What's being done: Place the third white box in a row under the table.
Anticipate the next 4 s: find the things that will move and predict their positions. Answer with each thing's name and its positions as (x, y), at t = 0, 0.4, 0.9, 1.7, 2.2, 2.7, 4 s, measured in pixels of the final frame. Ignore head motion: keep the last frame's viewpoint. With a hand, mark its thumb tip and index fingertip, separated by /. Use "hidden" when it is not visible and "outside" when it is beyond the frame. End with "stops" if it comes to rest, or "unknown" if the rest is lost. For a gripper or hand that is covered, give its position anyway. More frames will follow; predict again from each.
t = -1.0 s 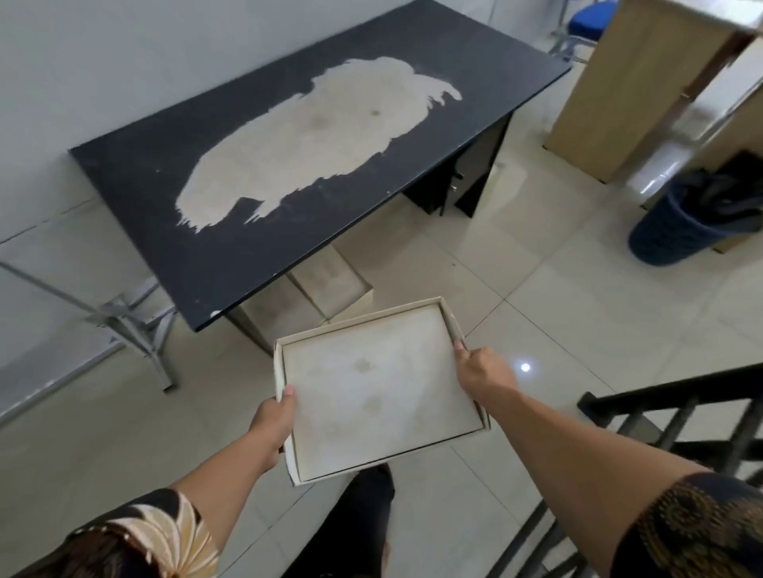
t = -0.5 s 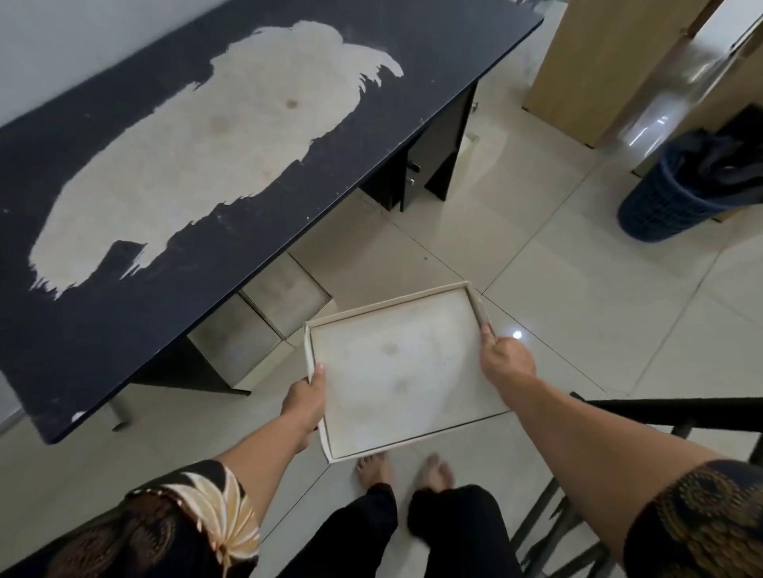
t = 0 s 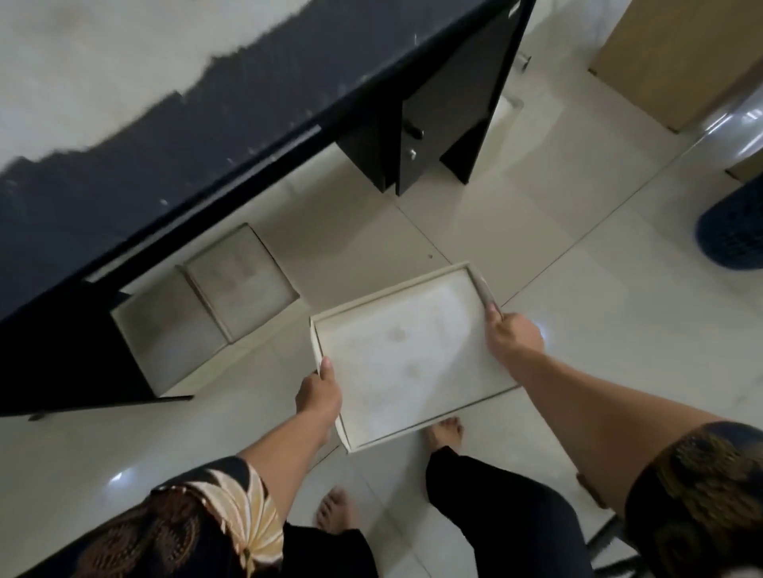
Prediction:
white cardboard box: (412, 355) (402, 327) (380, 306) (389, 292) (385, 284) (353, 271) (308, 251)
left hand: (321, 357)/(321, 380) (343, 332)/(343, 351) (342, 314)/(316, 307) (377, 318)/(379, 290) (406, 318)/(393, 290) (390, 319)/(368, 286) (313, 299)/(294, 281)
right hand: (494, 303)/(496, 332) (454, 288)/(459, 309) (407, 262)/(421, 254) (429, 259)/(430, 253) (450, 285)/(442, 286) (413, 271)/(408, 278) (332, 274)/(351, 248)

